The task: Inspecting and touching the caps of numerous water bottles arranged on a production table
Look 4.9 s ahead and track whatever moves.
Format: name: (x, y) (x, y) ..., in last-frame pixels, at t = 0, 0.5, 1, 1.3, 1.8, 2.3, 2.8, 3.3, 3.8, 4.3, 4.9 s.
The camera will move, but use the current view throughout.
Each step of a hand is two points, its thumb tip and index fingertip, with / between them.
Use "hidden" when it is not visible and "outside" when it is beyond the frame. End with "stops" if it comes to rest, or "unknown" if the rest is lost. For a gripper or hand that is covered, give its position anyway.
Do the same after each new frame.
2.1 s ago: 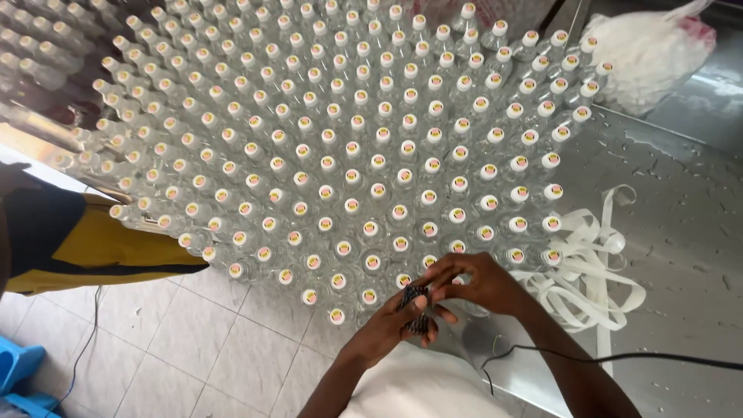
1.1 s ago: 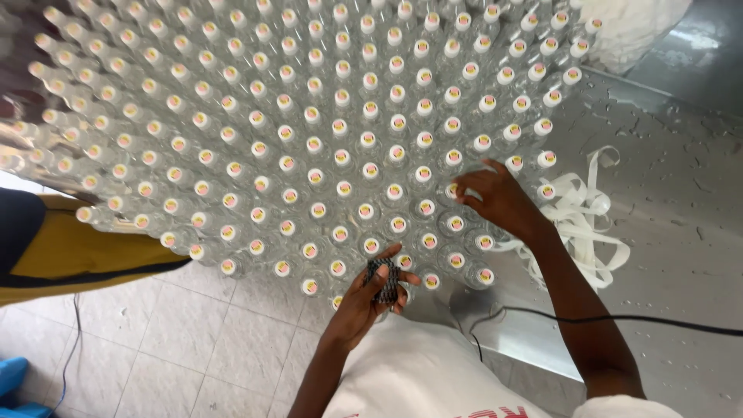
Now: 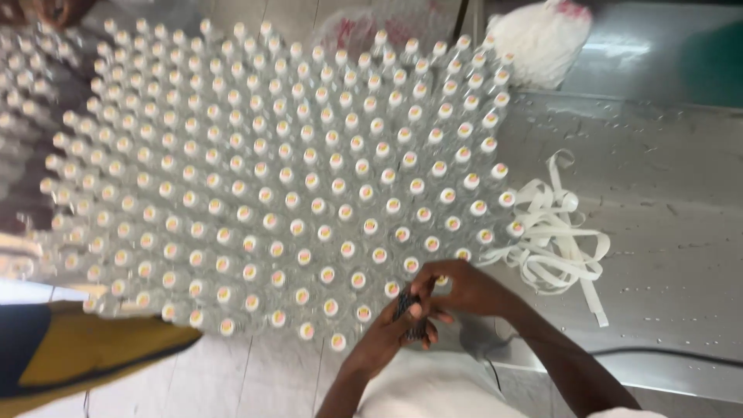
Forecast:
bundle of black patterned cap seals: (411, 316) (371, 328) (360, 328) (364, 325) (369, 320) (402, 324) (402, 318) (394, 322) (390, 322) (395, 318) (401, 334)
clear plastic cap seal: hidden hidden hidden hidden hidden hidden hidden (475, 176) (451, 190) (450, 195) hidden
left hand: (418, 305)/(434, 293) (367, 314)/(381, 288) (355, 316)/(368, 291) (361, 312)/(375, 288) (365, 307)/(368, 280) (407, 311)/(422, 301) (401, 303)/(419, 286) (393, 311)/(403, 287) (386, 307)/(397, 286) (391, 304)/(405, 285) (398, 325)/(404, 296)
right hand: (419, 306)/(416, 293) (399, 205)/(395, 193) (393, 212)/(395, 208) (398, 212)/(382, 194) (389, 275)/(375, 252) (415, 313)/(402, 295) (420, 296)/(415, 285) (483, 174)/(482, 166) (452, 181)/(450, 176) (456, 202)/(459, 198) (446, 281)/(442, 260)

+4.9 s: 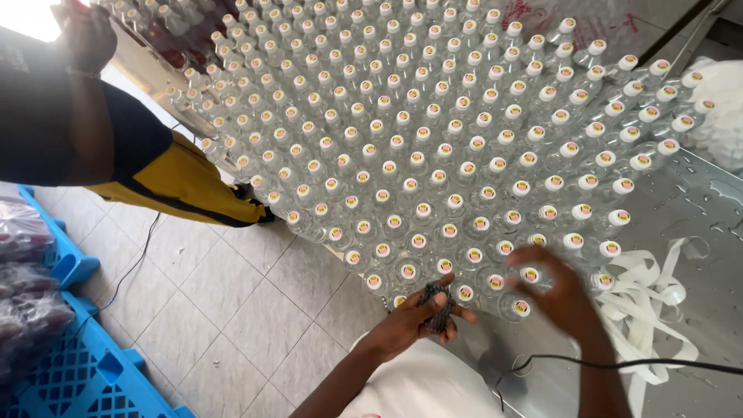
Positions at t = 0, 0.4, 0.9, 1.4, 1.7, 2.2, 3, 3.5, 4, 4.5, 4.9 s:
bundle of black patterned cap seals: (437, 309) (444, 371) outside outside outside outside (521, 389) (503, 358) (477, 327) (453, 322) (466, 329)
clear plastic cap seal: hidden hidden hidden hidden hidden hidden (605, 301) (584, 227) (573, 241) (564, 236) (560, 231)
left hand: (441, 298)/(455, 280) (457, 363)/(464, 370) outside/(410, 381) outside outside outside/(535, 410) (527, 365)/(535, 348) (513, 343)/(522, 330) (491, 312)/(511, 306) (466, 308)/(491, 299) (475, 315)/(497, 304)
right hand: (504, 289)/(510, 269) (452, 366)/(456, 351) outside/(404, 415) outside outside (515, 412)/(512, 385) (616, 302)/(623, 295) (591, 225)/(593, 218) (572, 245)/(575, 234) (560, 246)/(559, 228) (562, 246)/(553, 232)

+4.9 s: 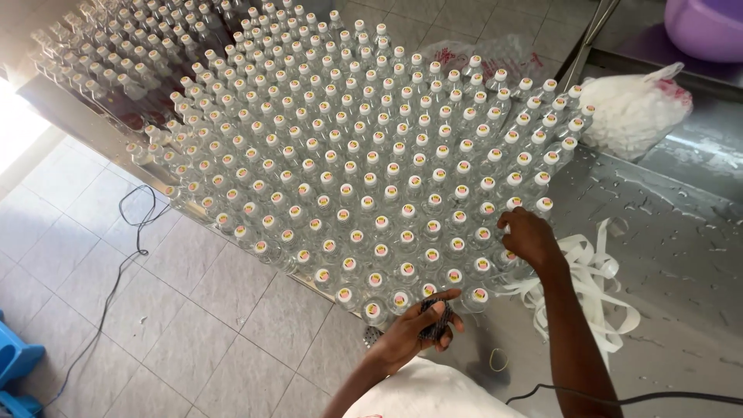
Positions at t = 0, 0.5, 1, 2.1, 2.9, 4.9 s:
bundle of black patterned cap seals: (435, 320) (436, 312) (453, 326) (428, 310) (431, 307) (291, 398)
left hand: (439, 304)/(459, 294) (440, 295)/(454, 277) (462, 315)/(481, 313) (432, 293)/(449, 284) (435, 291)/(453, 283) (282, 382)/(313, 361)
right hand: (511, 240)/(501, 230) (466, 288)/(462, 263) (468, 320)/(466, 303) (544, 229)/(547, 223) (545, 238)/(551, 222) (570, 57)/(556, 1)

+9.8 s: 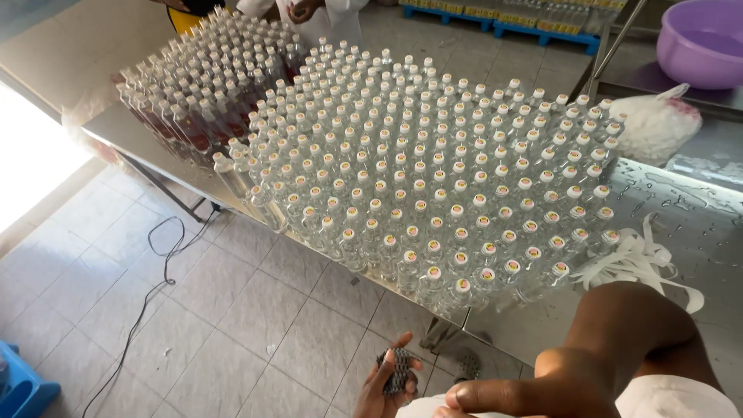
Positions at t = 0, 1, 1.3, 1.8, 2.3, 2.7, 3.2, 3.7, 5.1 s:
bundle of black patterned cap seals: (396, 370) (400, 373) (402, 376) (406, 372) (401, 368) (418, 373) (419, 370) (430, 368) (505, 293)
left hand: (390, 353)/(409, 337) (395, 357)/(415, 343) (395, 358)/(414, 342) (401, 354)/(420, 340) (397, 352)/(413, 335) (418, 357)/(436, 349) (418, 349)/(433, 347) (427, 348)/(447, 334) (502, 277)/(509, 267)
right hand: (464, 374)/(445, 371) (499, 166)/(566, 91) (502, 184)/(556, 116) (503, 205)/(531, 156) (415, 323)/(407, 313) (421, 370)/(421, 353) (423, 355)/(420, 342) (442, 345)/(436, 331) (611, 190)/(611, 189)

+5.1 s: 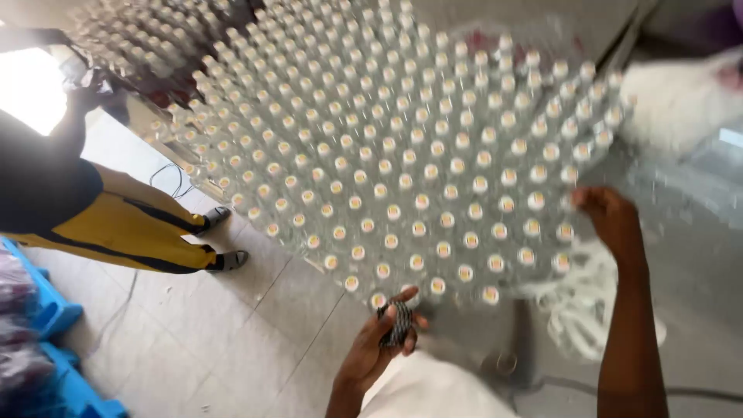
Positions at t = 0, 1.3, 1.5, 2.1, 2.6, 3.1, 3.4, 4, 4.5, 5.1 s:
bundle of black patterned cap seals: (396, 323) (388, 280) (391, 278) (407, 287) (465, 312) (444, 310) (416, 302) (395, 287) (407, 279) (411, 280)
left hand: (392, 308)/(414, 290) (390, 260)/(419, 255) (394, 262)/(422, 257) (402, 272)/(424, 257) (477, 299)/(487, 305) (456, 297)/(479, 294) (423, 286)/(444, 273) (400, 267)/(420, 259) (410, 258)/(432, 253) (415, 261)/(436, 253)
right hand: (575, 198)/(578, 196) (555, 210)/(555, 200) (554, 212)/(553, 203) (556, 202)/(563, 180) (476, 319)/(474, 291) (470, 303)/(471, 284) (498, 241)/(502, 229) (541, 180)/(540, 181) (546, 204)/(541, 198) (545, 212)/(537, 193)

